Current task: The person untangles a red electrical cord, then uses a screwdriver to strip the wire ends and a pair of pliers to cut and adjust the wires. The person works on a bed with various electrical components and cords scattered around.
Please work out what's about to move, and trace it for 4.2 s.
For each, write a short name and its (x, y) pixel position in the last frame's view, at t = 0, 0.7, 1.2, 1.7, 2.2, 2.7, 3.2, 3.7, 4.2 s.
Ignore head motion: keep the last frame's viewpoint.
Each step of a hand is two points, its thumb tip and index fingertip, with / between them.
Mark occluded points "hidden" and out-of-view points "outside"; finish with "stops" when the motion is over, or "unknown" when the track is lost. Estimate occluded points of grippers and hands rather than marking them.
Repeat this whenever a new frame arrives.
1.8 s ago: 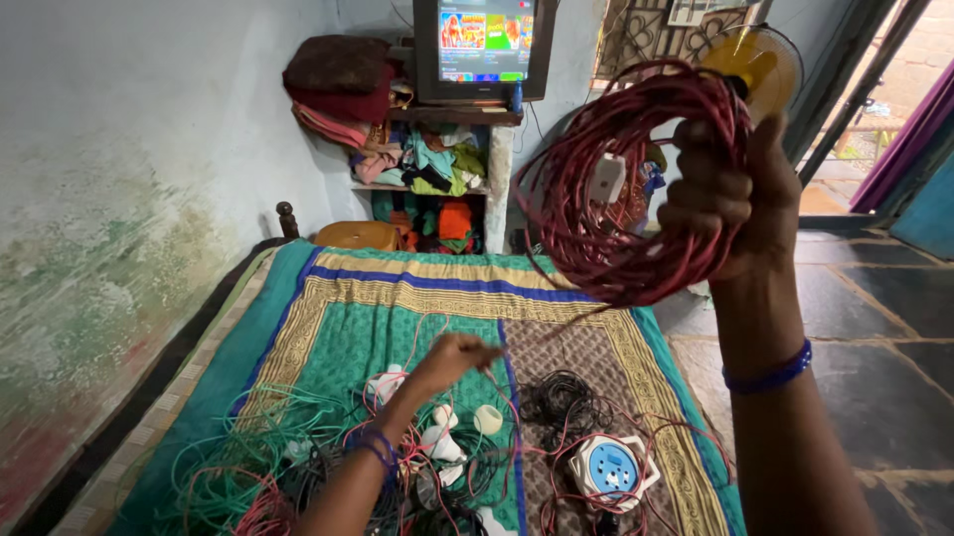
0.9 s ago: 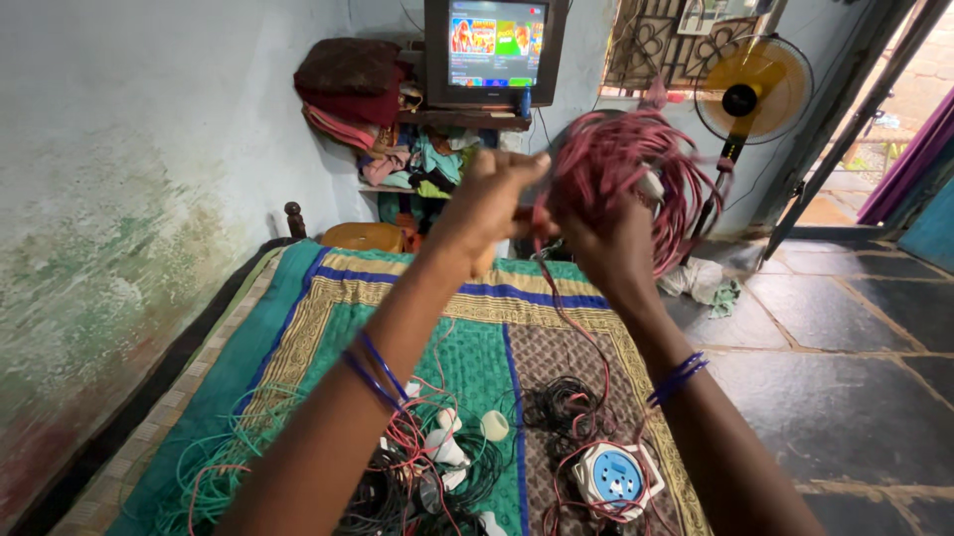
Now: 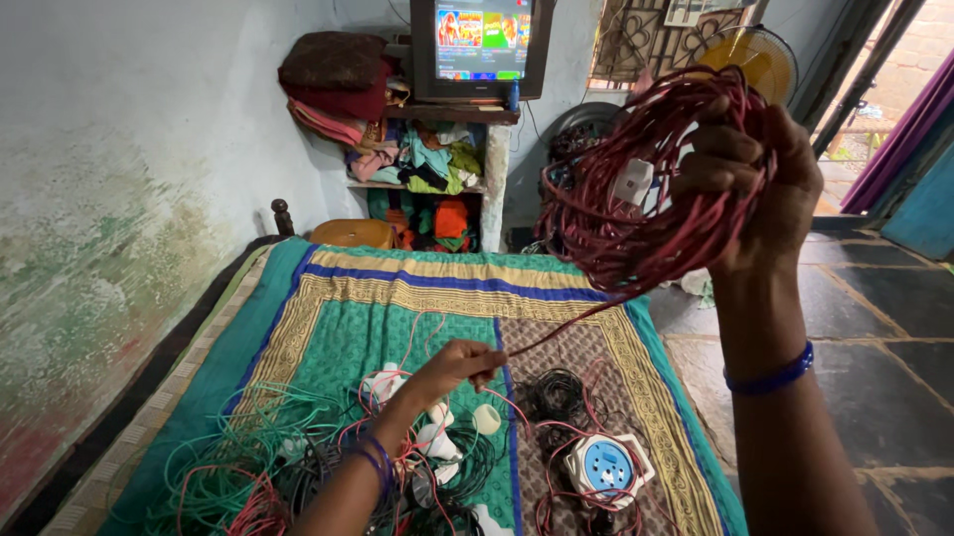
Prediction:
coiled red and black electrical cord: (653, 182) (572, 252) (648, 185) (646, 208) (644, 193) (584, 268) (638, 216) (627, 246) (653, 210)
left hand: (498, 354)/(487, 379) (470, 186)/(436, 208) (516, 190)/(530, 214) (578, 316)/(593, 347) (512, 370)/(501, 386) (474, 227)/(462, 240) (535, 215)/(545, 221) (565, 285)/(571, 315) (490, 365)/(477, 397)
right hand: (790, 111)/(745, 127) (607, 300)/(611, 316) (568, 207)/(573, 214) (705, 152)/(682, 146) (771, 128)/(710, 158) (626, 330)/(616, 321) (545, 257)/(549, 245) (671, 183)/(649, 178) (765, 145)/(722, 182)

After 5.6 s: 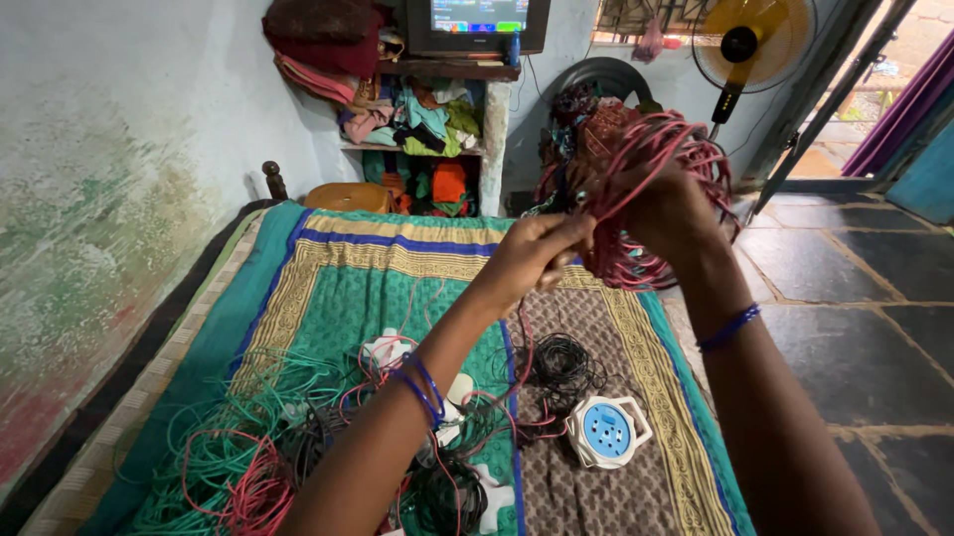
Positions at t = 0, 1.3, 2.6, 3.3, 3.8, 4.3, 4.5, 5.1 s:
coiled red and black electrical cord: (656, 201) (645, 218) (662, 194) (692, 166) (658, 206) (594, 223) (605, 206) (652, 209)
left hand: (582, 222)/(580, 256) (530, 275)/(528, 289) (567, 260)/(572, 295) (555, 313)/(557, 338) (530, 267)/(522, 278) (530, 166)/(518, 175) (528, 155)/(529, 168) (547, 211)/(553, 224)
right hand: (618, 193)/(606, 175) (698, 185)/(622, 190) (657, 141)/(618, 129) (843, 84)/(771, 73) (728, 230)/(637, 220) (541, 332)/(561, 320) (528, 306)/(535, 240) (558, 216)/(559, 215)

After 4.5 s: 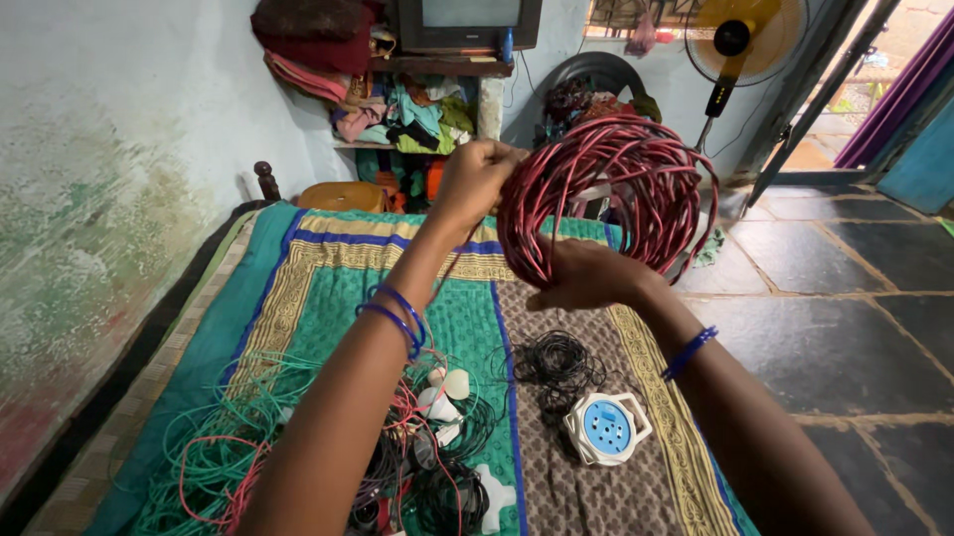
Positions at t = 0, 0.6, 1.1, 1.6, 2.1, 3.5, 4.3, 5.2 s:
coiled red and black electrical cord: (604, 201) (653, 203) (686, 213) (762, 334) (686, 430) (650, 386) (655, 393) (655, 393)
black bulb holder: hidden (467, 366) (525, 382) (558, 391) (569, 404) (559, 410) (610, 430) (629, 413)
left hand: (524, 151)/(526, 164) (546, 208)/(552, 221) (552, 315)/(553, 308) (565, 405)/(567, 387) (554, 389)/(561, 380) (571, 411)/(570, 394) (522, 413)/(510, 400) (624, 437)/(613, 395)
right hand: (528, 305)/(534, 237) (557, 212)/(558, 211) (686, 162)/(680, 155) (685, 313)/(686, 319) (627, 419)/(629, 417) (628, 407)/(627, 401) (604, 411)/(606, 416) (641, 406)/(633, 403)

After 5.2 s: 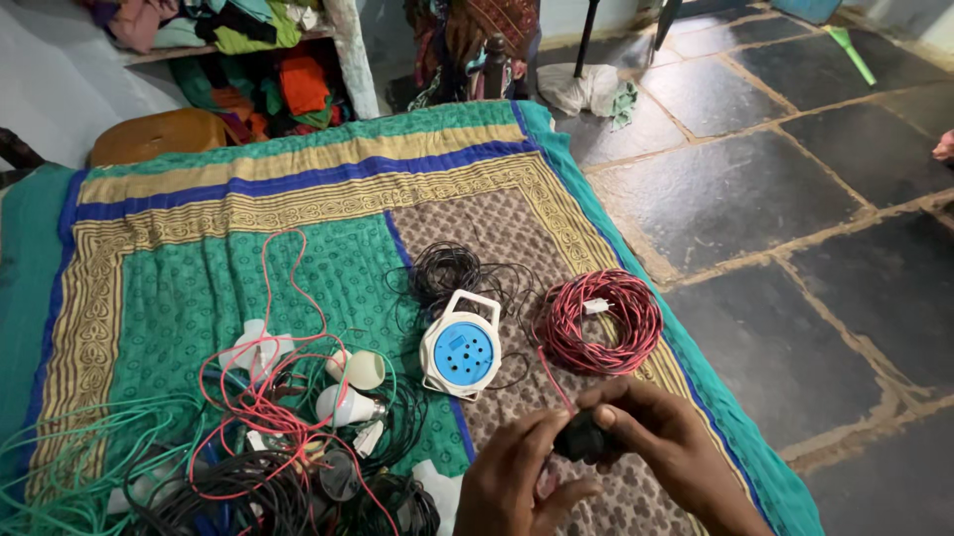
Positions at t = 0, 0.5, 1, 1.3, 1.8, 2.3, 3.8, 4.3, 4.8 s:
black bulb holder: (583, 438) (590, 454) (581, 451) (588, 425) (627, 379) (578, 362) (447, 412) (528, 420) (556, 437)
yellow screwdriver: hidden hidden hidden hidden hidden hidden hidden (718, 446) (624, 436)
left hand: (584, 488)/(554, 426) (591, 474)/(562, 430) (562, 461)/(561, 445) (498, 419)/(537, 459) (526, 446)/(519, 415) (503, 429)/(466, 415) (428, 390)/(465, 350) (511, 406)/(546, 396) (546, 421)/(558, 409)
right hand: (599, 415)/(584, 405) (609, 416)/(602, 421) (595, 420)/(592, 430) (590, 419)/(587, 401) (655, 376)/(627, 351) (607, 365)/(593, 348) (433, 511)/(419, 467) (687, 435)/(691, 413) (639, 456)/(644, 433)

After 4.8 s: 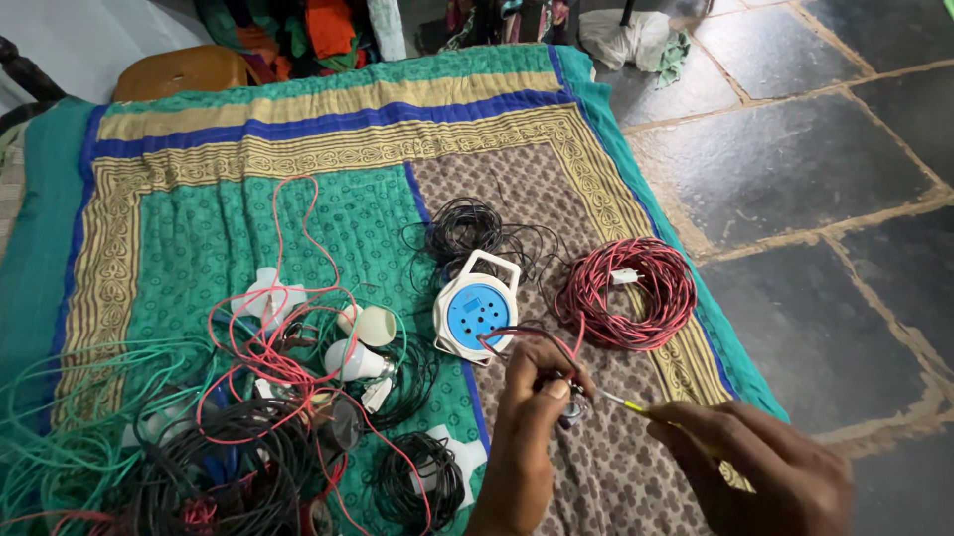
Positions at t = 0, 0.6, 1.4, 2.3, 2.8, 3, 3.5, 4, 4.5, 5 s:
black bulb holder: (568, 404) (556, 395) (571, 412) (541, 376) (526, 372) (525, 374) (523, 376) (526, 380) stops
yellow screwdriver: (641, 409) (630, 411) (629, 423) (637, 416) (614, 415) (606, 409) (589, 405) (581, 410) (578, 406) (562, 395)
left hand: (559, 387)/(572, 376) (571, 391)/(575, 382) (587, 414)/(586, 399) (554, 365)/(548, 355) (511, 328)/(538, 354) (512, 328)/(539, 354) (511, 328)/(535, 356) (513, 335)/(536, 360) (502, 326)/(533, 352) (511, 334)/(531, 353)
right hand: (655, 431)/(663, 408) (657, 433)/(652, 416) (656, 450)/(644, 413) (631, 439)/(626, 411) (608, 430)/(602, 400) (604, 428)/(604, 414) (599, 420)/(597, 412) (604, 407)/(592, 418) (563, 409)/(563, 382) (553, 402)/(558, 364)

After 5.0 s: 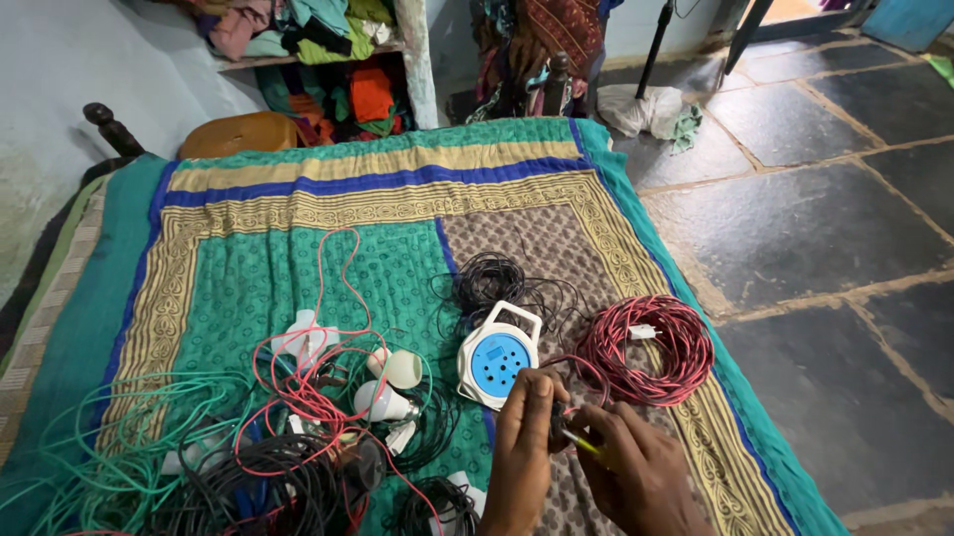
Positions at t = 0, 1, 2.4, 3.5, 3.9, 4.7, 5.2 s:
black bulb holder: (558, 429) (532, 413) (534, 430) (527, 428) (534, 437) (527, 437) (525, 432)
left hand: (540, 381)/(559, 401) (506, 373)/(532, 391) (534, 388)/(543, 414) (511, 384)/(532, 409) (528, 390)/(542, 418) (519, 388)/(533, 414) (514, 389)/(532, 414)
right hand: (579, 451)/(584, 413) (613, 464)/(599, 430) (599, 474)/(590, 452) (611, 485)/(584, 454) (603, 481)/(598, 456) (591, 485)/(581, 456) (596, 475)/(585, 454)

